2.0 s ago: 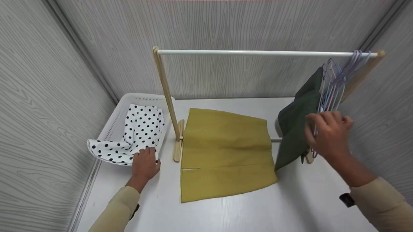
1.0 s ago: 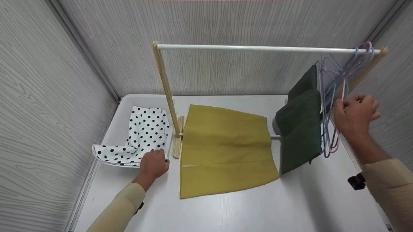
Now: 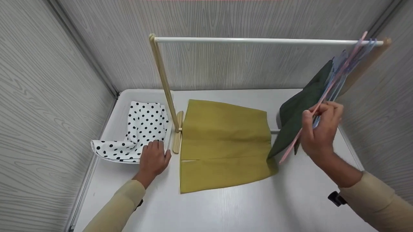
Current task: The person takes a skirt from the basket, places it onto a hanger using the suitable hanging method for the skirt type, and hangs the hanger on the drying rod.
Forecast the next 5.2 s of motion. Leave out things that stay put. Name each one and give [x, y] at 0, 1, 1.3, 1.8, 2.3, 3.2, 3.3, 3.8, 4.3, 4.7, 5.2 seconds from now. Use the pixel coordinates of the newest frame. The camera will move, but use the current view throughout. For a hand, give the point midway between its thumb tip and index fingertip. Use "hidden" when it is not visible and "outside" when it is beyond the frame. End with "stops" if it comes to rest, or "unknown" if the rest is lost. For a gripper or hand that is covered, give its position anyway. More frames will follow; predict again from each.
mustard yellow skirt: [225, 146] [225, 146] [225, 146] [225, 146] [225, 146] [225, 146] [225, 144] [224, 144] [219, 139] stops
pink hanger: [325, 97] [226, 139] [234, 131] [260, 124] [277, 127] [281, 133] [280, 133] [279, 136] [279, 135] [274, 133] [266, 134]
left hand: [162, 145] [162, 145] [162, 144] [191, 146] [221, 152] [257, 166] [256, 165] [256, 159] [246, 141] [244, 133] [247, 144]
right hand: [307, 108] [234, 146] [233, 136] [256, 123] [275, 127] [282, 133] [283, 133] [283, 135] [279, 131] [274, 129] [265, 131]

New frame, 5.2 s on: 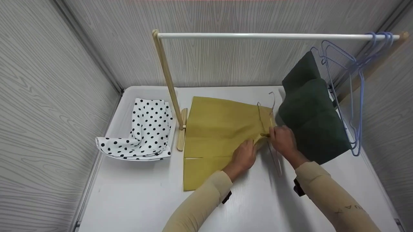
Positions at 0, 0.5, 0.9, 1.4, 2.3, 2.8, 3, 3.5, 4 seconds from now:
pink hanger: [271, 132] [265, 133] [261, 136] [256, 143] [249, 141] [240, 139] [237, 139] [229, 136] [229, 135]
left hand: [252, 142] [265, 156] [253, 156] [245, 131] [246, 130] [239, 125] [236, 124] [227, 119] [226, 119]
right hand: [270, 129] [263, 132] [259, 139] [255, 149] [263, 148] stops

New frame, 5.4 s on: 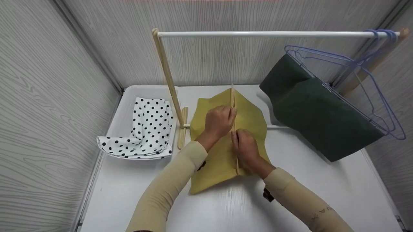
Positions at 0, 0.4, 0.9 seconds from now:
pink hanger: [234, 129] [245, 122] hidden
left hand: [228, 111] [202, 120] unknown
right hand: [232, 133] [245, 124] unknown

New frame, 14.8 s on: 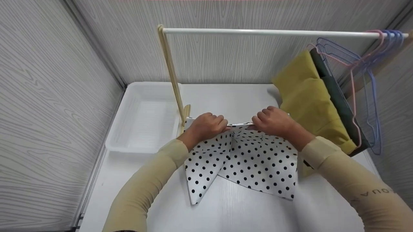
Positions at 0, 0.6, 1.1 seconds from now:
left hand: [222, 124] [202, 121] unknown
right hand: [252, 122] [272, 119] unknown

